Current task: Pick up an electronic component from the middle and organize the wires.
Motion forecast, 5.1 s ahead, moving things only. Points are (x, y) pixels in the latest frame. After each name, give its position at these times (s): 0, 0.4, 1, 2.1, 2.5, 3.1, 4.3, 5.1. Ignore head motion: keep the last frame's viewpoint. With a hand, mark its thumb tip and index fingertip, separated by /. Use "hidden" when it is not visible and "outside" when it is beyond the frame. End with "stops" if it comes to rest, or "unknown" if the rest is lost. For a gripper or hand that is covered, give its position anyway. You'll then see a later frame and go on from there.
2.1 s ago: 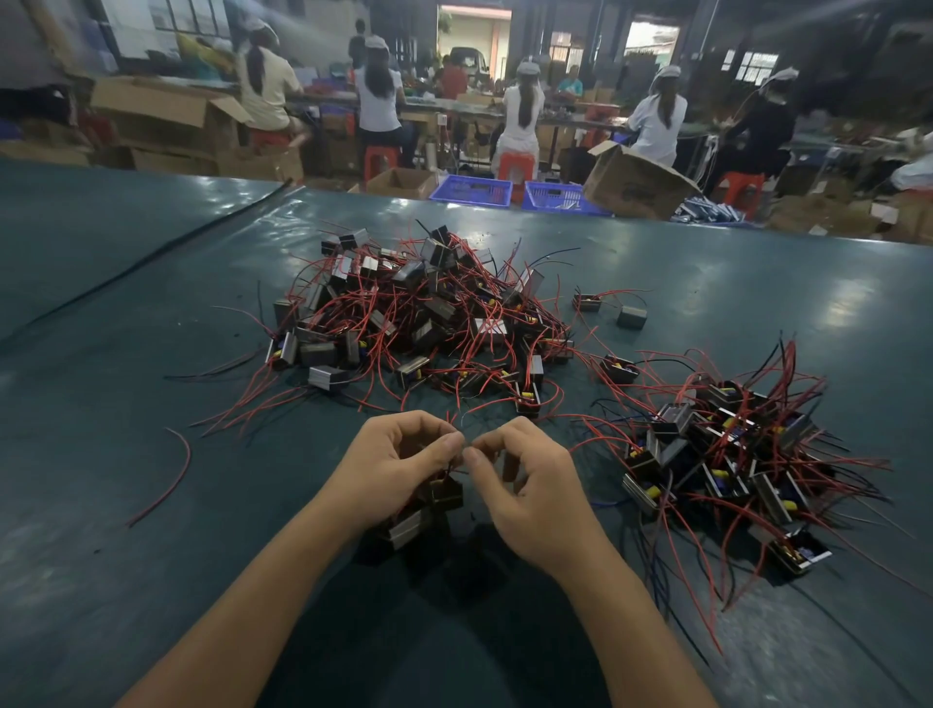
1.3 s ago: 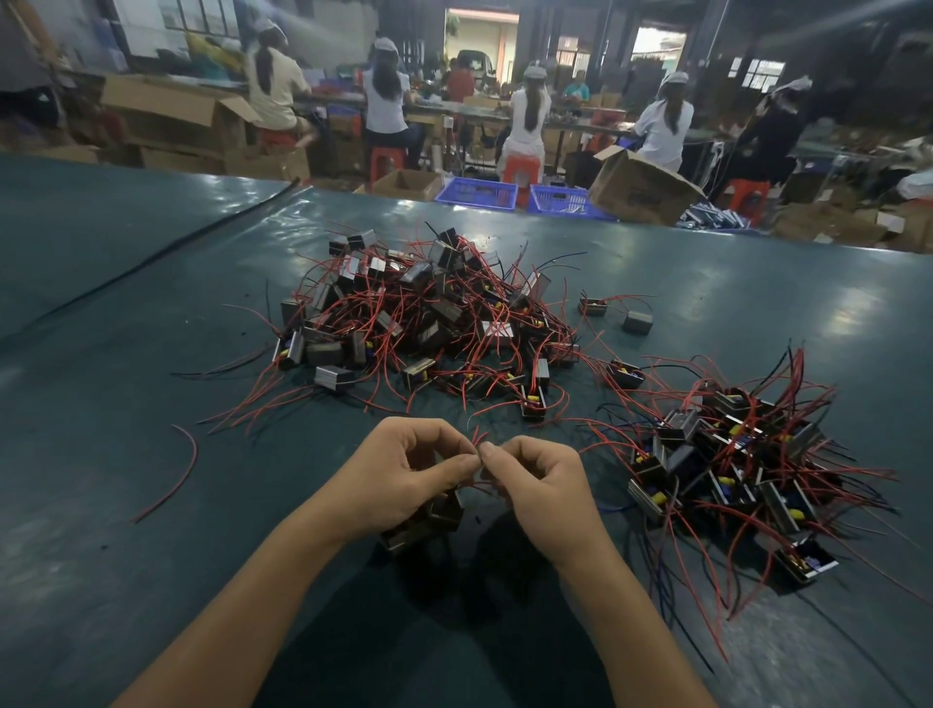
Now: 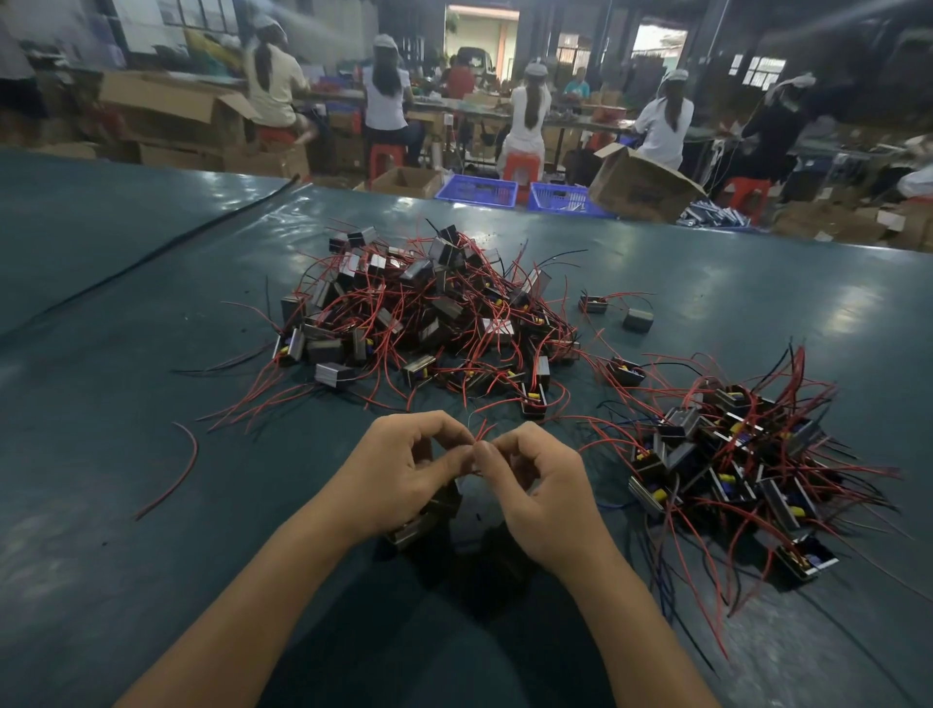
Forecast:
pair of black components with joined wires: (426, 518) (435, 519) (434, 510) (448, 507) (449, 508) (459, 498) (454, 508) (447, 509)
left hand: (475, 451)/(479, 450) (484, 465)/(492, 459) (476, 447)/(478, 445) (450, 420)/(455, 411) (487, 457)/(490, 450) (427, 414)/(393, 452) (454, 428)/(471, 434) (474, 433)/(483, 441)
right hand: (475, 443)/(480, 463) (485, 444)/(495, 484) (485, 441)/(477, 451) (498, 429)/(490, 434) (501, 430)/(499, 432) (523, 414)/(517, 419) (498, 429)/(499, 434) (488, 436)/(486, 431)

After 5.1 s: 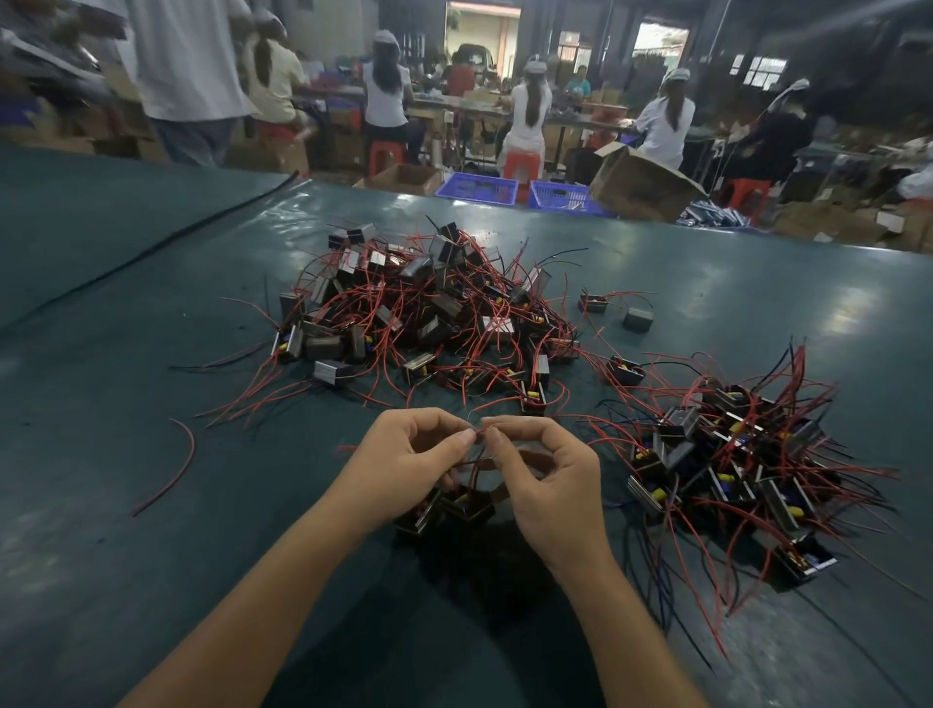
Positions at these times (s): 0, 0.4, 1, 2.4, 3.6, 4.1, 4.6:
left hand: (473, 432)/(482, 440) (471, 440)/(483, 446) (479, 444)/(489, 447) (489, 454)/(493, 454) (479, 440)/(490, 462) (488, 453)/(494, 461) (480, 450)/(484, 465)
right hand: (488, 435)/(485, 429) (485, 436)/(503, 416) (487, 435)/(491, 431) (488, 436)/(494, 422) (488, 437)/(496, 421) (492, 439)/(489, 430) (483, 444)/(479, 460)

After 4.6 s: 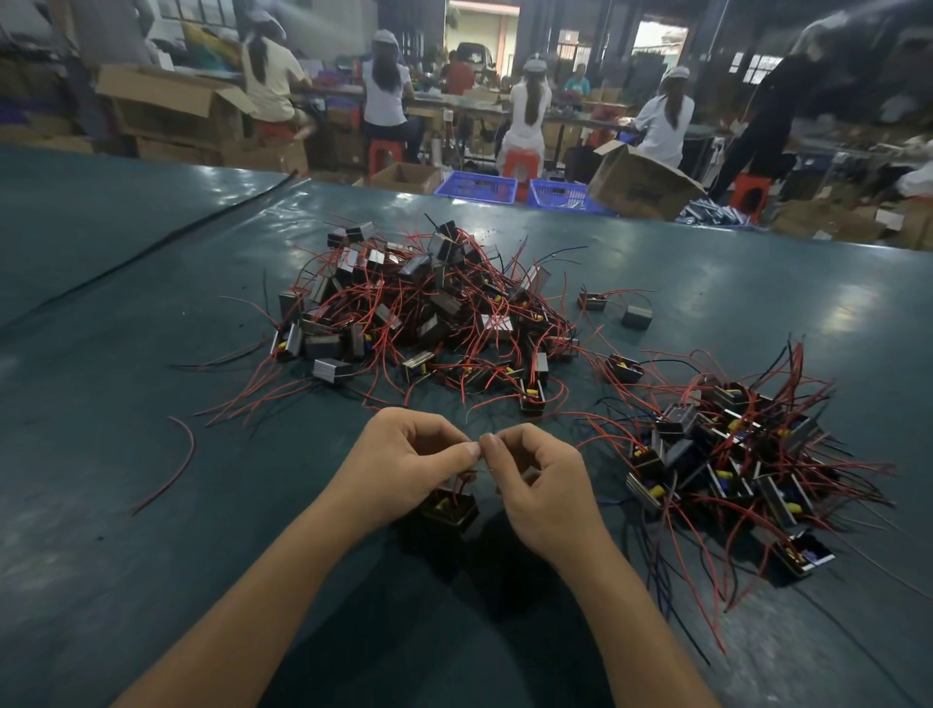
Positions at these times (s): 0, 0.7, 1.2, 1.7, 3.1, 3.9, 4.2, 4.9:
pair of black components with joined wires: (448, 508) (445, 509) (426, 500) (442, 510) (441, 512) (443, 519) (442, 519) (433, 511)
left hand: (479, 447)/(483, 461) (479, 453)/(482, 462) (472, 442)/(474, 456) (476, 467)/(479, 468) (471, 461)/(473, 461) (471, 474)/(470, 476) (467, 471)/(467, 472) (465, 466)/(461, 463)
right hand: (482, 441)/(478, 457) (491, 427)/(495, 471) (479, 441)/(479, 448) (479, 442)/(481, 477) (477, 448)/(477, 471) (472, 448)/(473, 476) (467, 449)/(469, 452) (471, 448)/(465, 447)

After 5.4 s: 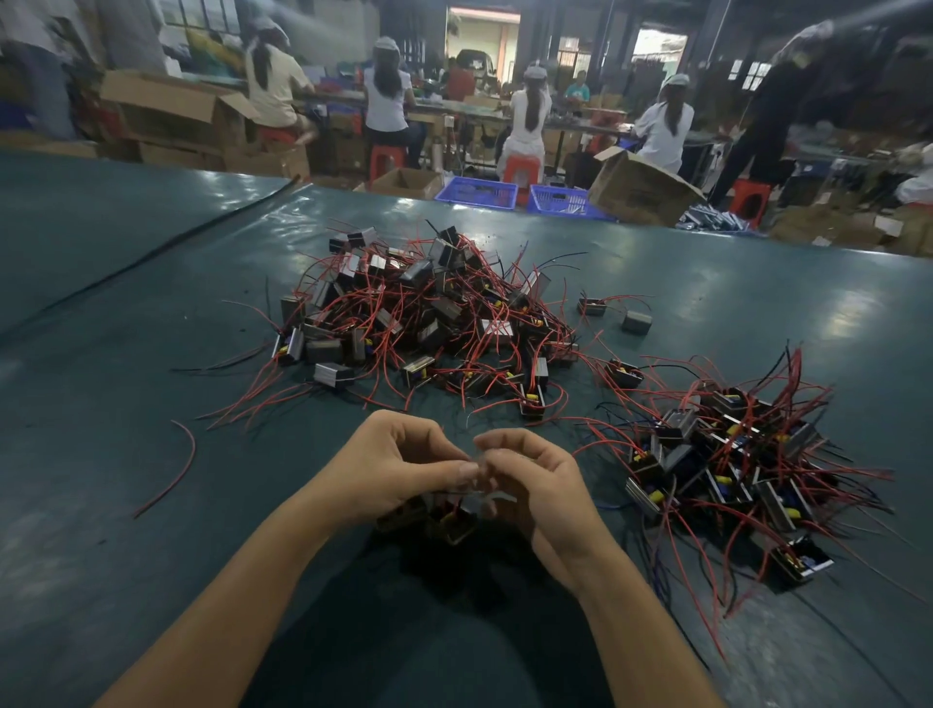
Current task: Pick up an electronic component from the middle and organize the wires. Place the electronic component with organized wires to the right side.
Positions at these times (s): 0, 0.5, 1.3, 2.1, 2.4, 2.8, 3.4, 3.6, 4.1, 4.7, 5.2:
pair of black components with joined wires: (433, 518) (426, 519) (421, 515) (431, 514) (440, 496) (632, 359) (728, 446) stops
black component with red and black wires: (532, 404) (532, 404) (532, 404) (532, 404) (532, 404) (532, 404) (532, 404) (532, 404) (528, 409) (497, 434) (475, 471)
left hand: (473, 472)/(465, 473) (467, 474)/(463, 468) (463, 461)/(461, 459) (465, 466)/(464, 466) (447, 407)/(452, 427) (390, 384)/(404, 419) (398, 402)/(401, 429) (407, 412)/(407, 429) (408, 414)/(408, 431) (415, 422)/(417, 435) (430, 418)/(427, 447)
right hand: (482, 457)/(470, 456) (472, 461)/(463, 461) (465, 461)/(461, 465) (470, 456)/(469, 472) (482, 432)/(481, 445) (743, 294)/(730, 301) (674, 353)/(796, 322) (555, 368)/(577, 321) (513, 403)/(527, 402) (480, 424)/(497, 403) (442, 451)/(481, 461)

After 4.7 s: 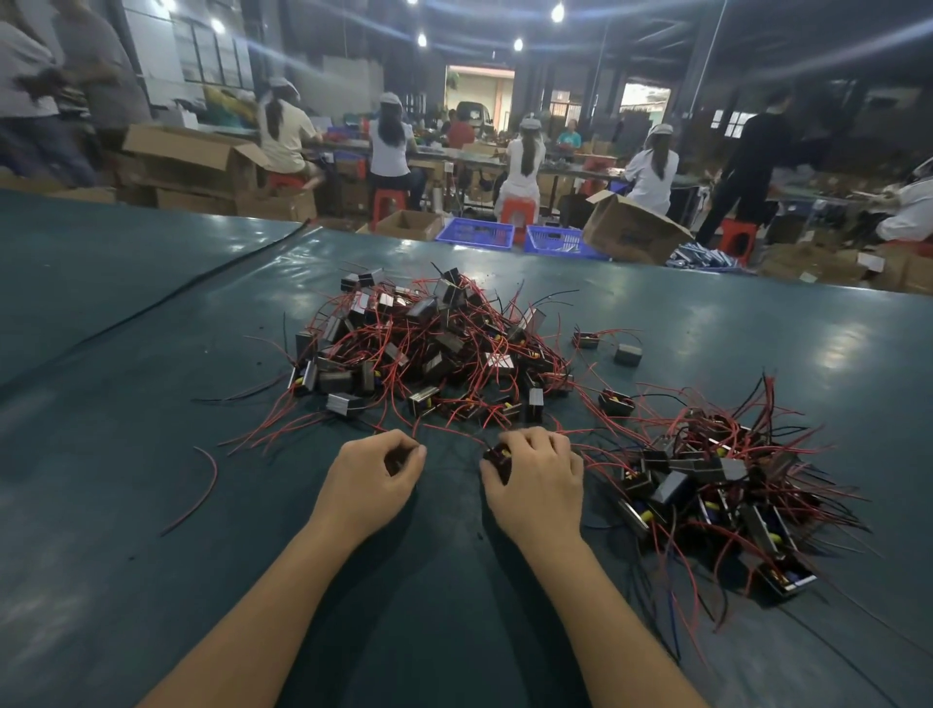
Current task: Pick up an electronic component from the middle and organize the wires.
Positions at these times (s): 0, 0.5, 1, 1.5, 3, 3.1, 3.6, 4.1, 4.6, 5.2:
black component with red and black wires: (499, 460) (479, 494) (426, 478) (361, 454) (410, 504) (406, 499) (409, 505) (413, 511) (422, 513) (423, 521)
black component with red and black wires: (424, 400) (424, 400) (424, 400) (422, 401) (507, 488) (508, 500) (502, 505) (496, 517) (495, 525) (510, 544)
left hand: (422, 450)/(423, 462) (436, 446)/(433, 473) (405, 417)/(419, 435) (353, 390)/(372, 399) (425, 433)/(430, 443) (420, 430)/(424, 432) (430, 429)/(404, 374) (432, 427)/(434, 419) (459, 453)/(450, 415) (475, 475)/(472, 445)
right hand: (483, 452)/(498, 432) (447, 476)/(484, 486) (469, 449)/(467, 461) (433, 401)/(425, 382) (511, 481)/(512, 468) (512, 491)/(512, 457) (499, 469)/(502, 448) (492, 470)/(489, 454) (491, 461)/(485, 475) (494, 455)/(489, 467)

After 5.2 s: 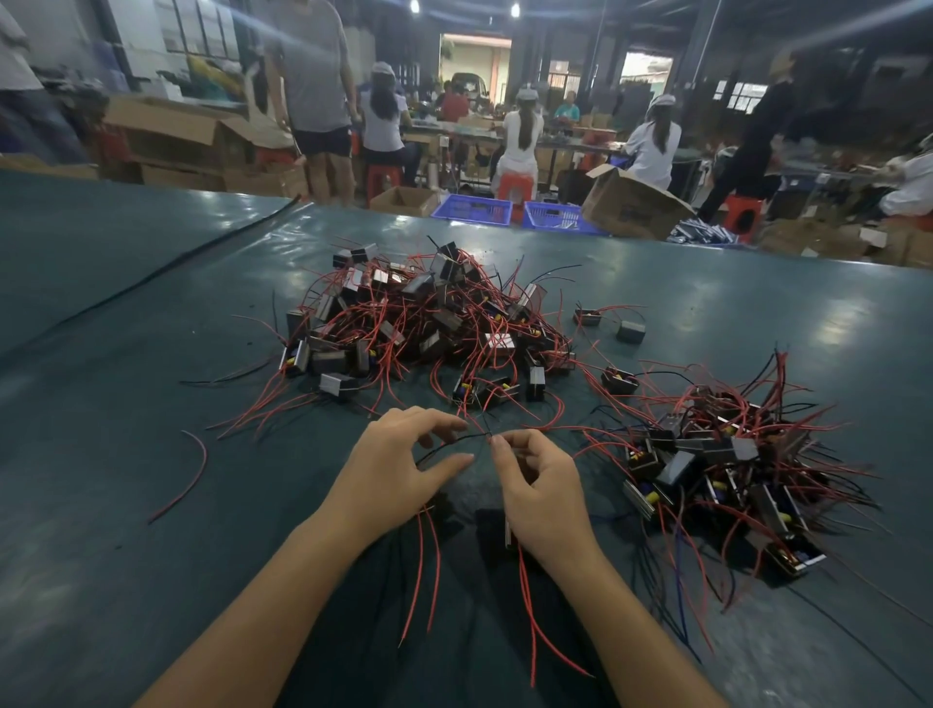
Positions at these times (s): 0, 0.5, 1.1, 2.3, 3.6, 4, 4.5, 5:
black component with red and black wires: (420, 505) (410, 529) (404, 520) (401, 528) (462, 531) (478, 533) (485, 528) (500, 518)
black component with red and black wires: (510, 527) (515, 527) (514, 533) (519, 539) (496, 554) (508, 557) (515, 555) (526, 550)
left hand: (473, 456)/(470, 426) (459, 420)/(464, 437) (434, 400)/(445, 405) (446, 424)/(439, 428) (477, 425)/(476, 413) (471, 417)/(465, 408) (466, 425)/(464, 436) (483, 411)/(472, 456)
right hand: (493, 436)/(487, 449) (508, 431)/(501, 431) (491, 426)/(490, 435) (501, 422)/(496, 433) (479, 429)/(470, 439) (480, 436)/(481, 450) (473, 431)/(472, 444) (483, 429)/(483, 443)

